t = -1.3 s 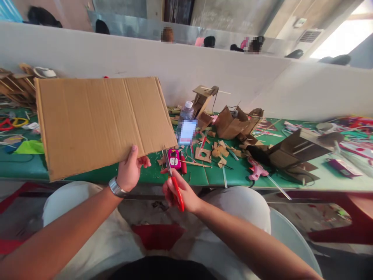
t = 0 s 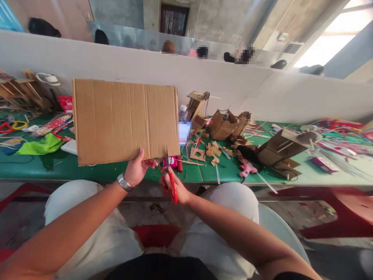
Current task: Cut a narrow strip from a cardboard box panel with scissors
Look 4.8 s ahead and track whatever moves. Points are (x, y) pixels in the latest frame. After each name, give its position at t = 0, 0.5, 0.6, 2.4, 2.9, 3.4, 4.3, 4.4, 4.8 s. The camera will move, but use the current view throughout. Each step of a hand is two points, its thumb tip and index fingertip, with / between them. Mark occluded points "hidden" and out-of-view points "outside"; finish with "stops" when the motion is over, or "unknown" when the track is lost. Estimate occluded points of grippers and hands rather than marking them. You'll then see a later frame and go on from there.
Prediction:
large brown cardboard panel: (126, 121) (126, 122) (124, 123) (114, 108) (146, 137) (160, 170) (161, 180) stops
red-handled scissors: (171, 177) (170, 176) (169, 175) (168, 181) (209, 163) (211, 166) (203, 167) stops
left hand: (146, 147)/(152, 157) (144, 145)/(150, 152) (145, 145)/(150, 151) (145, 147)/(145, 153) unknown
right hand: (165, 174)/(162, 175) (164, 172)/(163, 174) (163, 170)/(164, 173) (159, 182)/(160, 175) (207, 157)/(200, 156) (194, 164)/(192, 156) (187, 164)/(192, 157) (187, 164)/(194, 154) (186, 166)/(197, 151)

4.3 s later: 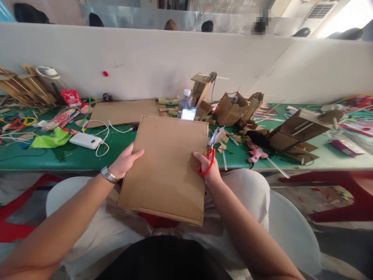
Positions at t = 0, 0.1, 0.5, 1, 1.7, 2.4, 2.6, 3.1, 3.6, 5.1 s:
large brown cardboard panel: (167, 167) (166, 167) (167, 166) (166, 167) (165, 159) (158, 133) (166, 129) (153, 116) (156, 112) (114, 114)
red-handled scissors: (210, 153) (210, 154) (211, 154) (209, 154) (211, 151) (208, 152) (212, 152) (201, 156) (207, 159) (170, 173)
left hand: (146, 149)/(146, 141) (146, 151)/(142, 136) (150, 155)/(141, 133) (150, 155)/(141, 133) (145, 149)/(140, 131) (129, 141)/(134, 140) (137, 146)/(140, 144) (123, 129)/(128, 135) (125, 132)/(128, 134) (132, 136)/(127, 129)
right hand: (193, 151)/(198, 144) (193, 151)/(200, 140) (191, 152)/(203, 137) (190, 154)/(203, 138) (192, 150)/(199, 139) (188, 155)/(195, 139) (192, 153)/(202, 136) (187, 154)/(188, 148) (188, 157)/(194, 147) (163, 176)/(160, 164)

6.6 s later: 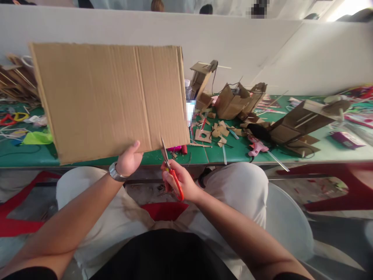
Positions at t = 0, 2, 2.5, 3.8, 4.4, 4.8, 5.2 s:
large brown cardboard panel: (114, 101) (161, 116) (163, 110) (151, 118) (117, 109) (101, 105) (97, 114)
red-handled scissors: (171, 171) (221, 147) (210, 151) (213, 150) (190, 157) (173, 155) (164, 154)
right hand: (162, 173)/(162, 170) (200, 146)/(203, 132) (192, 150)/(202, 144) (195, 149)/(199, 135) (182, 149)/(181, 149) (161, 149)/(164, 149) (151, 155)/(155, 152)

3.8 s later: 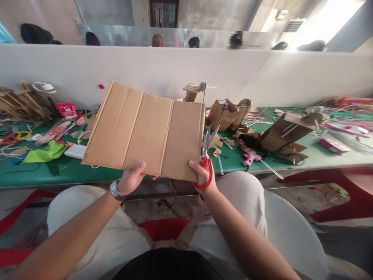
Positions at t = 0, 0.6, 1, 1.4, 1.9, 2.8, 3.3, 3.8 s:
large brown cardboard panel: (149, 134) (118, 128) (104, 124) (99, 132) (117, 132) (117, 132) stops
red-handled scissors: (206, 161) (186, 169) (170, 167) (161, 167) (163, 168) (162, 166) (163, 170) (159, 171)
left hand: (146, 163)/(150, 168) (138, 147)/(144, 151) (129, 132)/(134, 138) (126, 141)/(126, 157) (139, 147)/(140, 161) (145, 153)/(146, 166) (145, 152)/(146, 168) (144, 151)/(142, 165)
right hand: (189, 161)/(192, 148) (177, 161)/(177, 161) (158, 162)/(161, 162) (149, 168)/(152, 165) (153, 170)/(152, 169) (156, 163)/(156, 169) (156, 165)/(157, 173) (151, 174)/(154, 170)

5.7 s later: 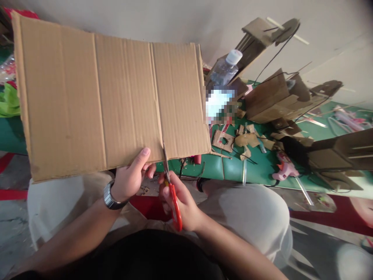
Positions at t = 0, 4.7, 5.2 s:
large brown cardboard panel: (114, 100) hidden (147, 128)
red-handled scissors: (172, 191) (182, 223) (184, 224)
right hand: (163, 186)/(159, 185) (164, 240)/(158, 216) (174, 234)/(162, 221)

